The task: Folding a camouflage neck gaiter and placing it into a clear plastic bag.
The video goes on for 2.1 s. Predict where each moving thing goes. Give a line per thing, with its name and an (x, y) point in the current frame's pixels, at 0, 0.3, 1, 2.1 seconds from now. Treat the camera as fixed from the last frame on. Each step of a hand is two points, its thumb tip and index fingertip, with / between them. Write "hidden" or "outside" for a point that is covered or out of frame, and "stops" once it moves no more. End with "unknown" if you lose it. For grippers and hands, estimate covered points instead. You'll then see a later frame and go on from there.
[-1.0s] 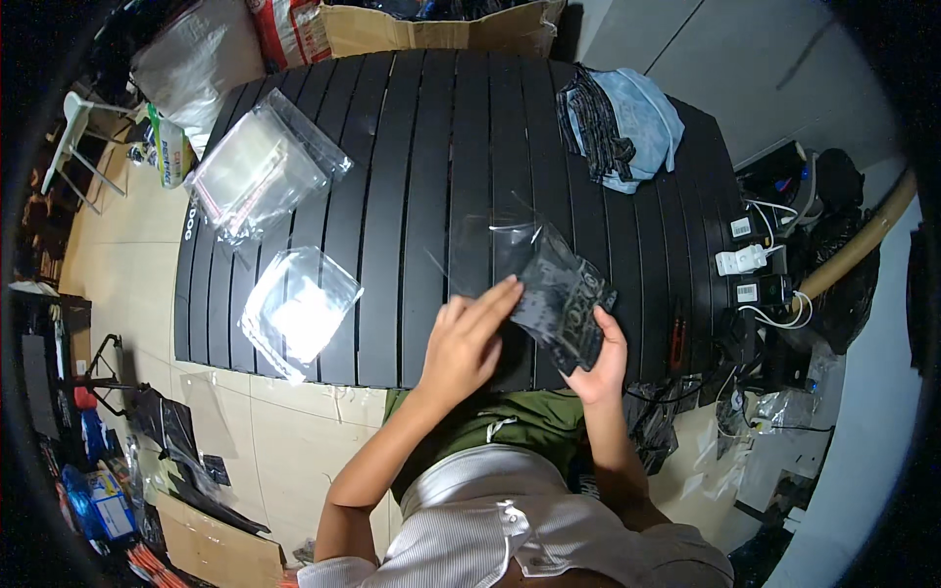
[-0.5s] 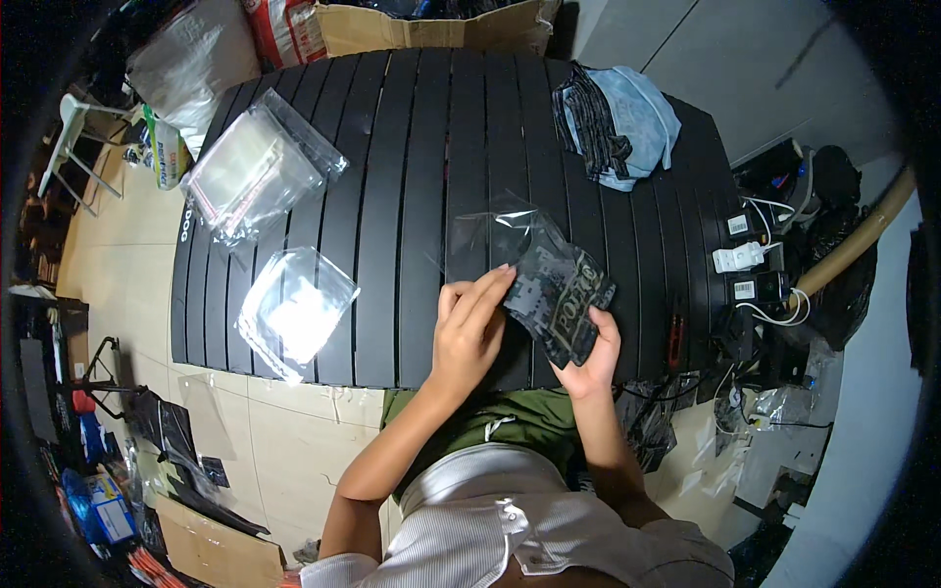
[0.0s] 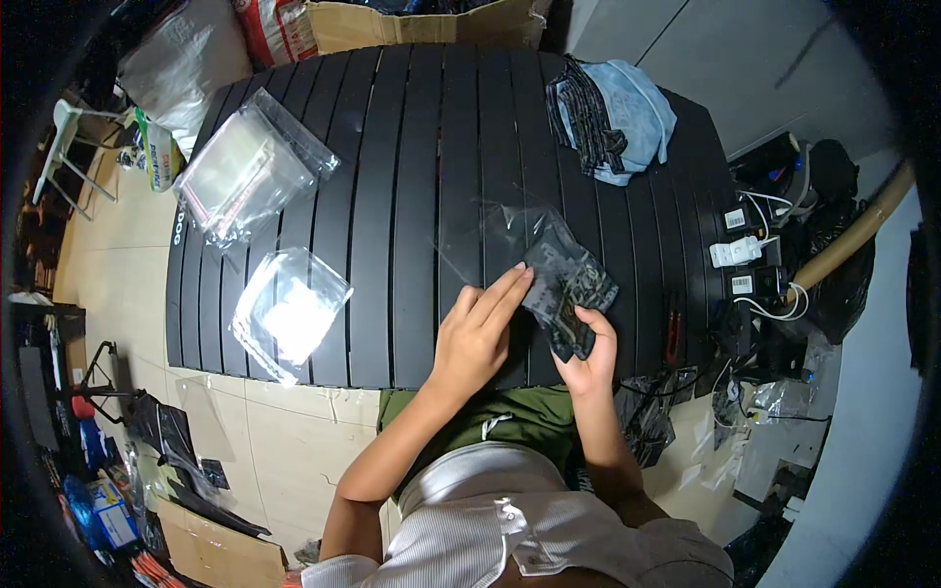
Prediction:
left hand: (494, 320)/(527, 274) (503, 323)/(536, 280) (505, 317)/(522, 279) (512, 347)/(545, 316)
right hand: (579, 313)/(566, 286) (574, 308)/(561, 283) (582, 309)/(565, 284) (563, 338)/(547, 312)

